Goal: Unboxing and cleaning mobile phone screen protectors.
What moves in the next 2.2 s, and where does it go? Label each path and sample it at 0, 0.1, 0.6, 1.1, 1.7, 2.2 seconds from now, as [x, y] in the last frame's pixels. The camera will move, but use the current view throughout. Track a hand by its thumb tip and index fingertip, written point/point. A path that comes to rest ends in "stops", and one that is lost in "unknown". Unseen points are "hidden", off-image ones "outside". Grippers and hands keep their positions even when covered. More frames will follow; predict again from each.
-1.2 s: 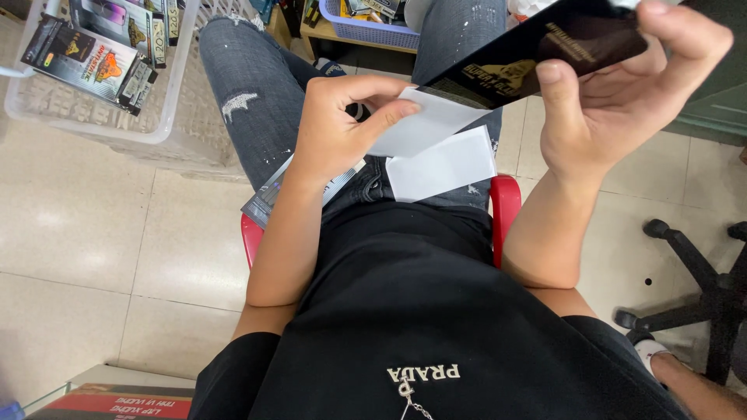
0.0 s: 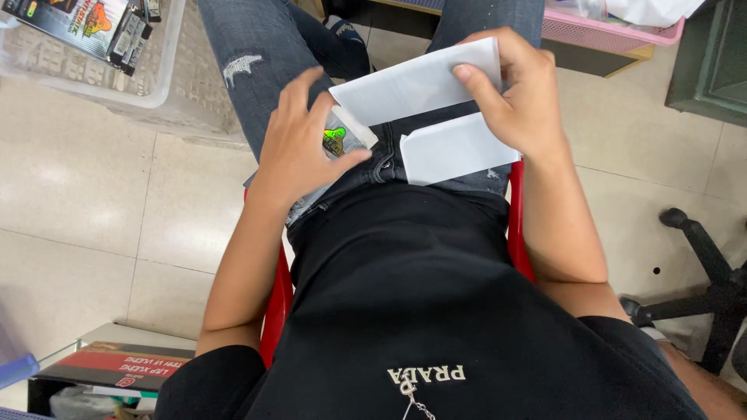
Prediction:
white paper sleeve: [418, 82] [411, 92] [405, 106] [434, 118] [434, 139] [436, 147]
left hand: [369, 153]/[341, 94] [369, 178]/[343, 110] [358, 168]/[339, 97] [358, 163]/[336, 98] [364, 179]/[337, 135] [366, 178]/[347, 115]
right hand: [458, 71]/[461, 58] [450, 77]/[457, 64] [437, 97]/[437, 83] [479, 100]/[483, 94] [480, 126]/[491, 111] [478, 132]/[482, 110]

